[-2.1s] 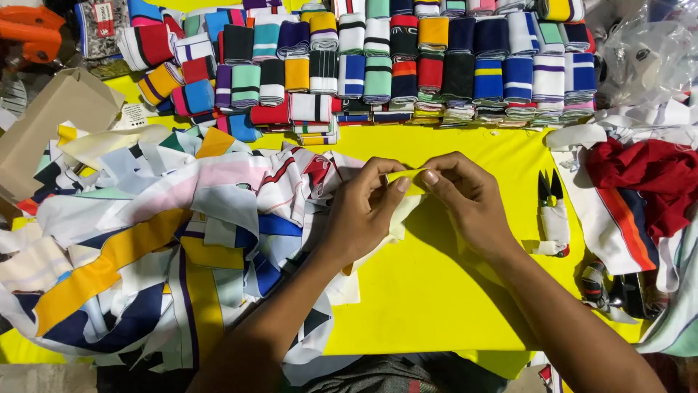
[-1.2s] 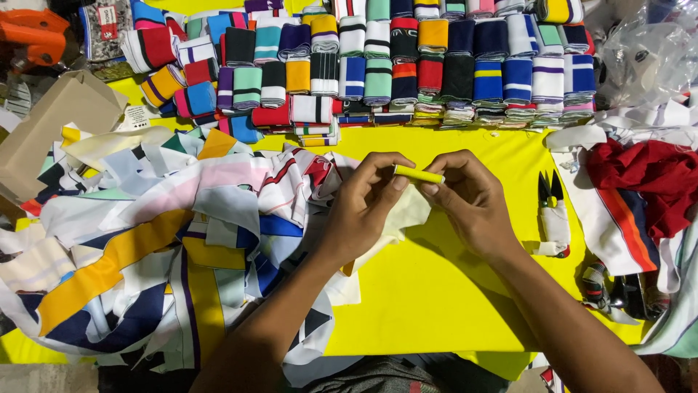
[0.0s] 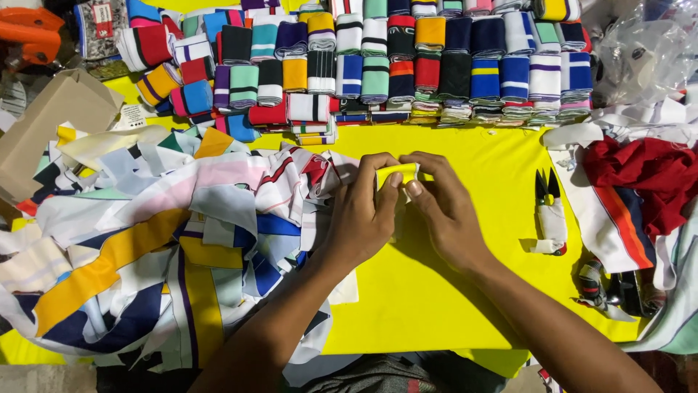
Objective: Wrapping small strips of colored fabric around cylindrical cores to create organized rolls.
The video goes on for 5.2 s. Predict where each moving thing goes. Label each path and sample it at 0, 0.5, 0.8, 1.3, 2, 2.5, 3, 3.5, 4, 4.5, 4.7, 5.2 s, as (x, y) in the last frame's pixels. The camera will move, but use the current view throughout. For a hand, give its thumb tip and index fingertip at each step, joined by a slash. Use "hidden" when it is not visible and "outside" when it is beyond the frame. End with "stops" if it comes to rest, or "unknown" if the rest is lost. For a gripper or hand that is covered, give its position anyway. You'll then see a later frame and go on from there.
yellow fabric strip roll: (397, 175) (397, 177) (402, 177) (403, 172) (403, 184) (404, 173) (409, 173) (409, 177) (407, 188) (403, 177) stops
right hand: (410, 184)/(400, 160) (415, 183)/(402, 181) (416, 181)/(405, 177) (415, 186)/(403, 177) (422, 189)/(406, 173) (415, 187)/(411, 169) (422, 182)/(414, 175) (418, 189)/(412, 175) (430, 191)/(416, 174) (408, 187)/(399, 179) stops

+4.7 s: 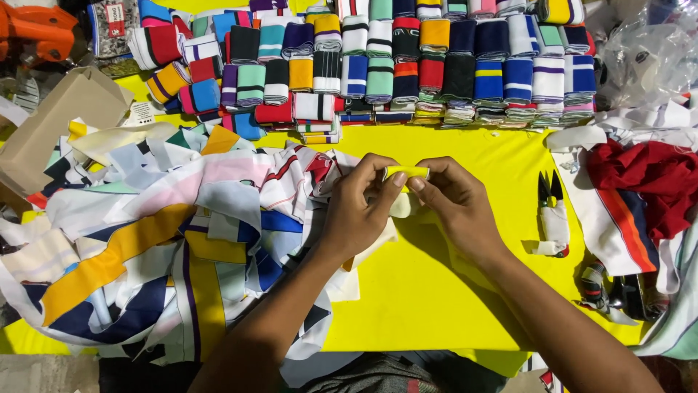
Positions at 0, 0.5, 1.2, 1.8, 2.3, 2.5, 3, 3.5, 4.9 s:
yellow fabric strip roll: (406, 174) (407, 172) (408, 173) (409, 179) (409, 174) (407, 172) (410, 173) (411, 171) (608, 71)
left hand: (397, 176)/(397, 172) (395, 171)/(397, 173) (398, 188)/(397, 170) (385, 172)/(394, 163) (394, 173)/(396, 165) (397, 172)/(397, 164) (398, 173)/(403, 173) (397, 172)/(400, 166) (479, 219)/(478, 218)
right hand: (413, 185)/(408, 176) (413, 181)/(406, 174) (416, 185)/(409, 171) (430, 195)/(413, 171) (417, 185)/(419, 165) (422, 180)/(428, 175) (425, 180)/(425, 177) (427, 180)/(427, 176) (618, 77)/(631, 68)

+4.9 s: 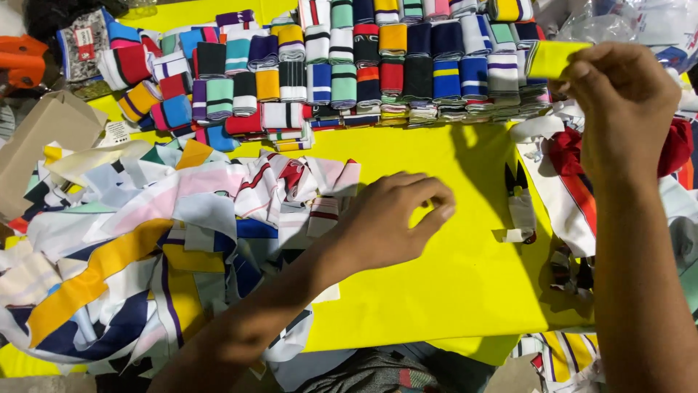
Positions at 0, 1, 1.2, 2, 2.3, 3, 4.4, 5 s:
yellow fabric strip roll: (557, 60) hidden hidden (531, 29) (511, 33) stops
white fabric strip with red stripe: (333, 199) hidden hidden hidden hidden (348, 225) (340, 190) (333, 204)
left hand: (448, 209)/(448, 209) (510, 57)/(510, 26) (512, 55)/(510, 28) (510, 44)/(523, 13) (417, 104)/(428, 88) (334, 190)/(352, 194) (289, 156)/(303, 149) (276, 148)/(285, 140)
right hand: (569, 64)/(580, 55) (541, 36)/(527, 25) (537, 42)/(524, 32) (520, 57)/(524, 9) (431, 128)/(425, 86) (373, 218)/(370, 220) (357, 225)/(346, 225) (375, 278)/(365, 290)

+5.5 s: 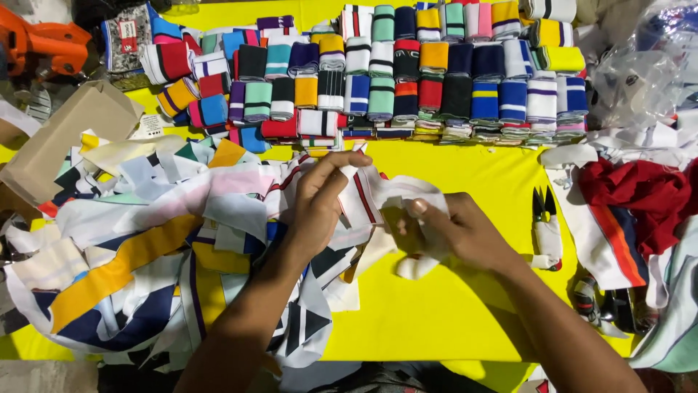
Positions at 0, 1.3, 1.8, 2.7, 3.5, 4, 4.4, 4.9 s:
white fabric strip with red stripe: (384, 202) (406, 208) (409, 219) (399, 209) (401, 208) (400, 201) (402, 202) (406, 205)
left hand: (347, 171)/(365, 156) (386, 200)/(384, 199) (409, 220)/(408, 187) (393, 192)/(402, 186) (399, 204)/(401, 197) (398, 203)/(398, 193) (395, 200)/(398, 188) (387, 202)/(400, 193)
right hand: (405, 206)/(420, 250) (443, 177)/(443, 165) (415, 208)/(405, 191) (419, 205)/(407, 185) (414, 204)/(409, 196) (418, 206)/(413, 196) (421, 204)/(413, 192) (432, 198)/(422, 193)

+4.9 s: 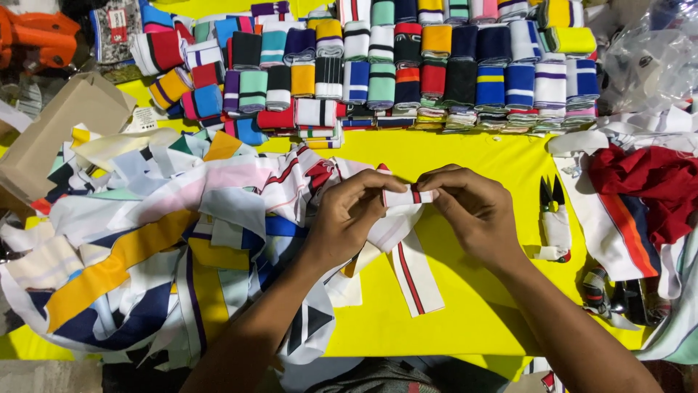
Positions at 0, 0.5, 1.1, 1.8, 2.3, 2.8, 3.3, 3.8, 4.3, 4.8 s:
left hand: (387, 197)/(400, 187) (391, 194)/(402, 187) (402, 198)/(402, 178) (398, 197)/(393, 191) (391, 191)/(396, 186) (390, 192)/(398, 187) (394, 194)/(399, 187) (395, 195)/(394, 174) (392, 191)/(390, 182) (392, 200)/(394, 185)
right hand: (433, 192)/(423, 187) (420, 196)/(414, 185) (413, 196)/(406, 183) (416, 199)/(410, 190) (416, 202)/(410, 190) (416, 199)/(408, 190) (414, 198)/(407, 192) (414, 197)/(408, 193) (416, 200)/(409, 189) (417, 200)/(410, 188)

